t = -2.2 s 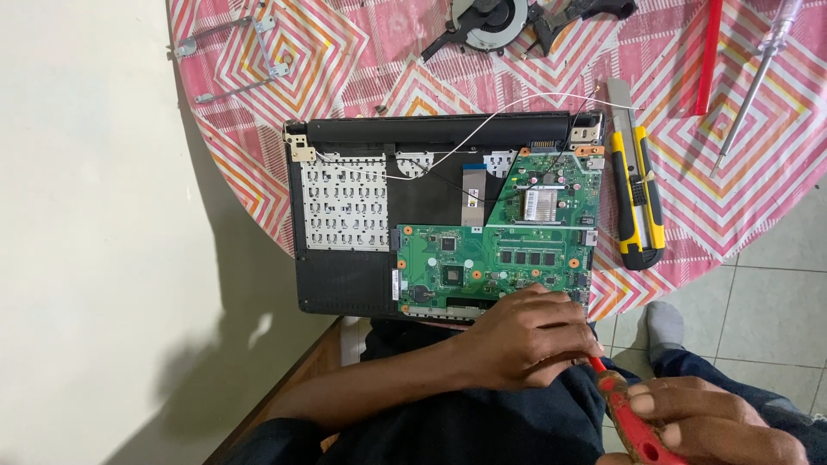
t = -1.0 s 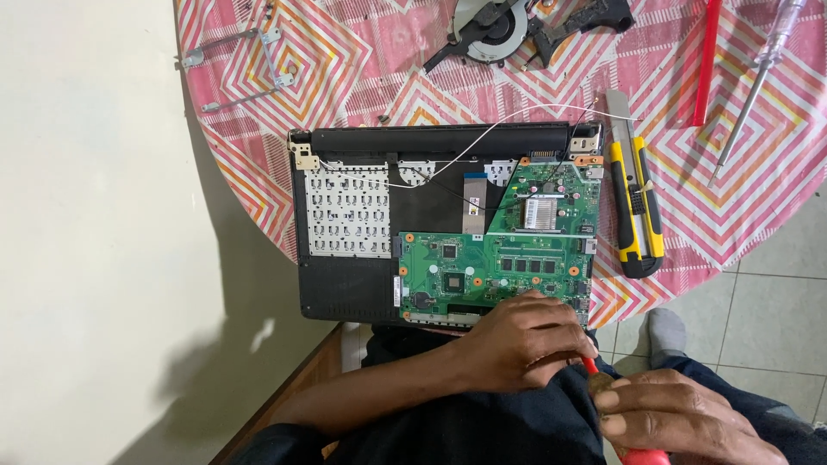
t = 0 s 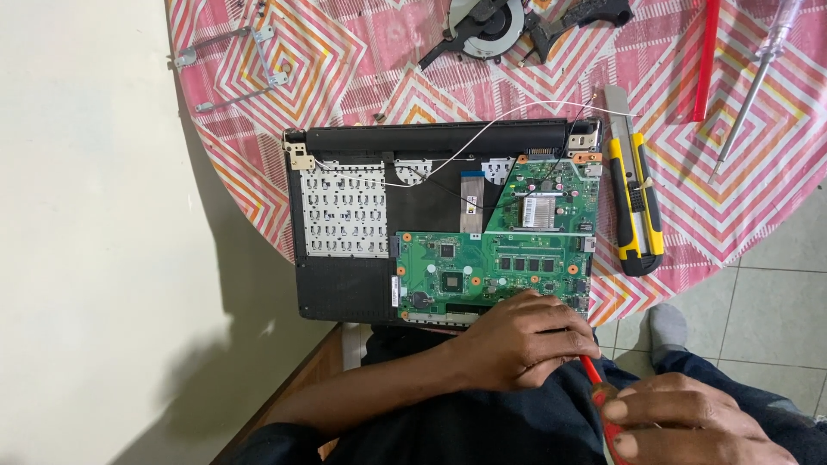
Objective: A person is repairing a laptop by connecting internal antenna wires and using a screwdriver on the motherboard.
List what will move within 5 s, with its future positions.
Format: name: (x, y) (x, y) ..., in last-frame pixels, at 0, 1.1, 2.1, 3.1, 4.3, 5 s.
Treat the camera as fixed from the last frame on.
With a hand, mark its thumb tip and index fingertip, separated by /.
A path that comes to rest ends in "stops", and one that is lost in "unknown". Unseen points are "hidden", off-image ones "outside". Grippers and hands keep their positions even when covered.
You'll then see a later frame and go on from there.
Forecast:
left hand: (582, 352)/(597, 354) (565, 344)/(594, 346) (560, 340)/(592, 347) (568, 340)/(593, 329) (568, 337)/(592, 320) (571, 337)/(593, 321)
right hand: outside/(627, 441) outside/(652, 447) outside/(640, 449) outside/(653, 437) outside/(650, 442) outside/(640, 449)

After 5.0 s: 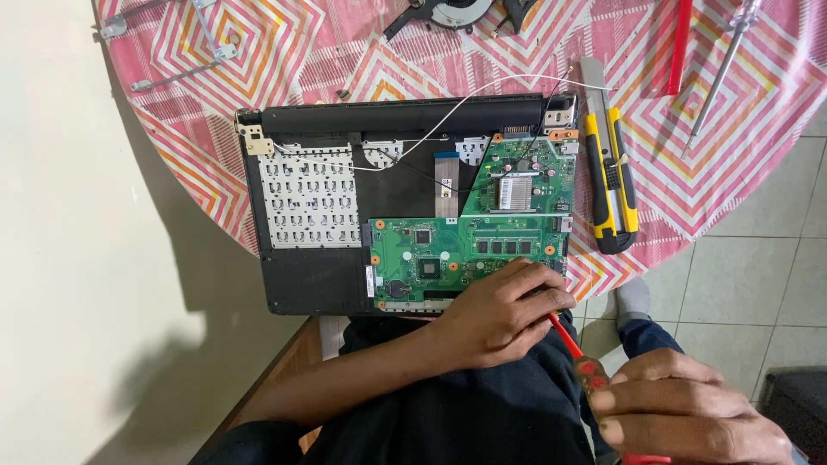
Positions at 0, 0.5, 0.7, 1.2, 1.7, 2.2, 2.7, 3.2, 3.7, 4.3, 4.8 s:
red screwdriver with worn handle: (584, 364) (587, 365) (586, 363) (586, 367) (644, 199) (700, 36) (685, 45) (669, 52) stops
black antenna wire: (429, 180) (429, 180) (429, 180) (429, 180) (429, 180) (429, 180) (436, 172) (398, 166) (319, 202) (451, 259) (451, 259)
left hand: (552, 320)/(573, 303) (551, 315)/(573, 302) (552, 316)/(573, 302) (552, 315)/(575, 302) (558, 340)/(572, 291) (501, 245)/(504, 227) (473, 192)/(473, 182) (390, 174)/(393, 169) (316, 194)/(307, 182) (339, 212)/(354, 191) (492, 243)/(465, 213)
right hand: outside/(625, 434) (618, 459)/(641, 443) (642, 459)/(646, 445) (587, 448)/(622, 425) unknown

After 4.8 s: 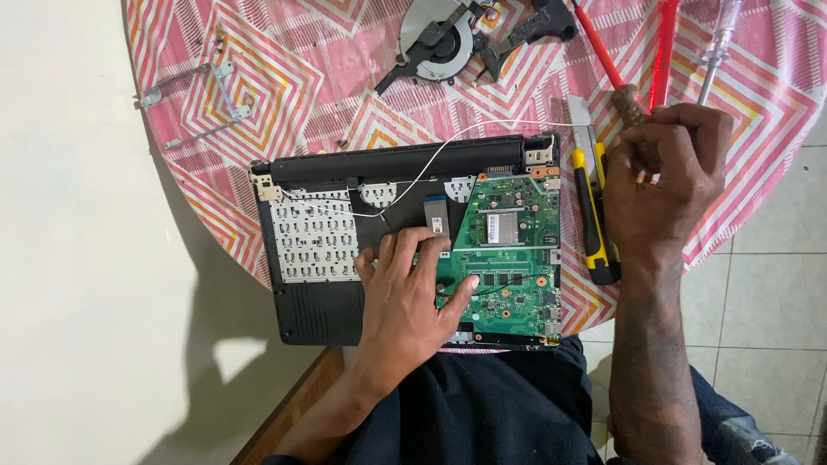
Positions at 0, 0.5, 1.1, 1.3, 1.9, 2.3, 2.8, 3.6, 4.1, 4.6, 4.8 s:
white antenna wire: (428, 164) (428, 164) (428, 164) (428, 164) (428, 164) (430, 166) (432, 195) (424, 235) (364, 218) (325, 304) (376, 317)
black antenna wire: (450, 294) (450, 294) (450, 294) (450, 294) (450, 294) (450, 294) (450, 294) (450, 294) (360, 258) (366, 266) (363, 257)
gray ribbon cable with blue tip: (437, 220) (437, 220) (437, 220) (440, 231) (430, 253) (429, 256) (434, 246) (437, 222) stops
left hand: (473, 278)/(448, 249) (434, 252)/(426, 221) (437, 221)/(428, 181) (435, 230)/(441, 215) (433, 273)/(430, 249) (414, 271)/(420, 248) (429, 262)/(426, 234) (366, 224)/(377, 213) (272, 248)/(294, 239) (367, 303)/(365, 289) (418, 326)/(417, 304)
right hand: (633, 132)/(629, 134) (636, 136)/(629, 138) (638, 141)/(628, 140) (638, 140)/(629, 140) (605, 140)/(605, 132) (497, 144)/(490, 111) (457, 202)/(445, 181) (467, 235)/(457, 229) (473, 314)/(474, 292) (467, 316)/(466, 311) (474, 319)/(465, 308)

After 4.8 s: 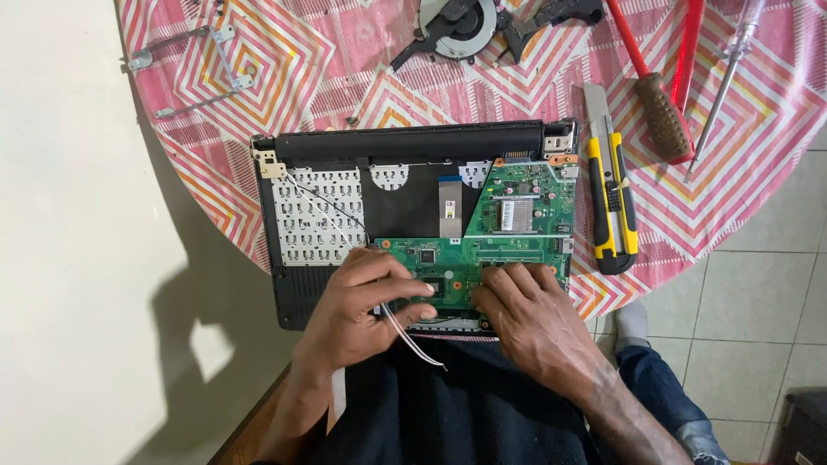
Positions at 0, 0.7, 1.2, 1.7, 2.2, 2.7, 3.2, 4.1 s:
white antenna wire: (382, 305) (423, 301) (340, 231) (186, 258) (217, 307) (273, 222) (276, 206) (286, 202)
black antenna wire: (368, 243) (375, 256) (353, 271) (214, 262) (218, 279) (302, 243) (280, 223) (289, 227)
left hand: (434, 314)/(433, 292) (466, 318)/(455, 313) (325, 232)/(312, 195) (148, 211)/(162, 199) (152, 300)/(241, 321) (281, 211)/(254, 205) (277, 201)/(262, 183) (298, 201)/(273, 192)
right hand: (487, 307)/(478, 297) (487, 298)/(484, 297) (570, 259)/(578, 259) (590, 238)/(605, 241) (592, 239)/(604, 241) (553, 236)/(561, 244) (587, 227)/(599, 231) (574, 228)/(583, 230)

